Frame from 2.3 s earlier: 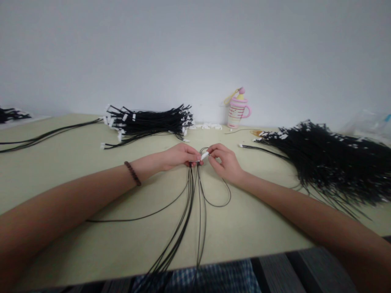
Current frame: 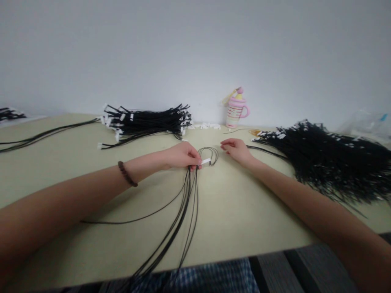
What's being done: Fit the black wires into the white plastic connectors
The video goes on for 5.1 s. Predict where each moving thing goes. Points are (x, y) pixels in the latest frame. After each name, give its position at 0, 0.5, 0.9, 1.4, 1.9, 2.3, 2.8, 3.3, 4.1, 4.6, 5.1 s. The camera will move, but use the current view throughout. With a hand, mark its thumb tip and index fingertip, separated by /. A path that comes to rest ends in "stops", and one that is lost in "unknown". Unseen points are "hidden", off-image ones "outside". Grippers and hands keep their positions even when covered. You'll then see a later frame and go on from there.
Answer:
white plastic connector: (205, 161) (202, 153) stops
left hand: (203, 164)/(202, 169) (199, 158)/(198, 163) stops
right hand: (223, 146)/(220, 143) (194, 165)/(195, 171) (198, 166)/(200, 173) (248, 117)/(244, 115) (232, 134)/(232, 136) (215, 157)/(219, 164) (213, 159)/(216, 165) (213, 160)/(217, 166) (212, 160)/(218, 165) (214, 157)/(217, 163) (210, 158)/(210, 162)

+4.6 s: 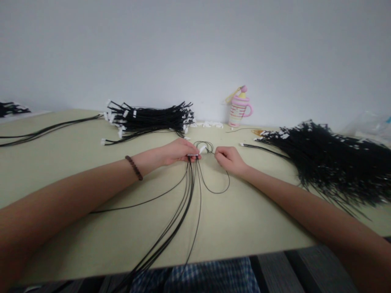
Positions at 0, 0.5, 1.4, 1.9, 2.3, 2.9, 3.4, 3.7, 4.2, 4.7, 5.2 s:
right hand: (217, 155)/(220, 161) (213, 156)/(213, 160) (214, 156)/(215, 161) (213, 155)/(216, 160) (211, 154)/(215, 160) (210, 157)/(214, 161) stops

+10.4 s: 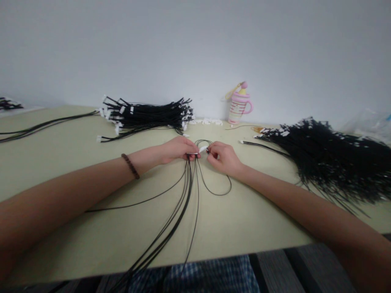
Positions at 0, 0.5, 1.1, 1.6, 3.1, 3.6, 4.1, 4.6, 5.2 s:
white plastic connector: (203, 149) (203, 149) (203, 149) (204, 151) (209, 136) (203, 147) (203, 144) (201, 144) (199, 142)
left hand: (198, 155)/(200, 157) (198, 156)/(199, 158) (199, 156)/(199, 158) (200, 155)/(199, 158) (206, 141)/(205, 145) (202, 151)/(202, 155) (202, 148)/(201, 152) (200, 148)/(200, 150) (198, 147)/(199, 149)
right hand: (210, 156)/(214, 160) (210, 156)/(213, 161) (209, 155)/(212, 160) (209, 156)/(210, 161) (219, 147)/(214, 146) (222, 140)/(222, 136) (203, 161)/(202, 163) (254, 115)/(253, 112) (223, 134)/(223, 136)

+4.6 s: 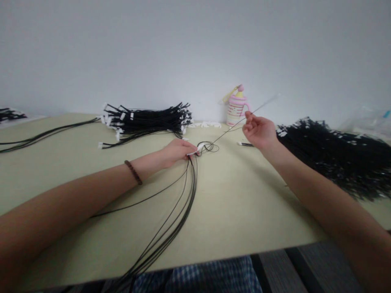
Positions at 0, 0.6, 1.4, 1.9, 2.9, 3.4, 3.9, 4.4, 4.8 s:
right hand: (251, 118)/(249, 114) (221, 137)/(221, 139) (209, 153)/(211, 157) (209, 156)/(211, 161) stops

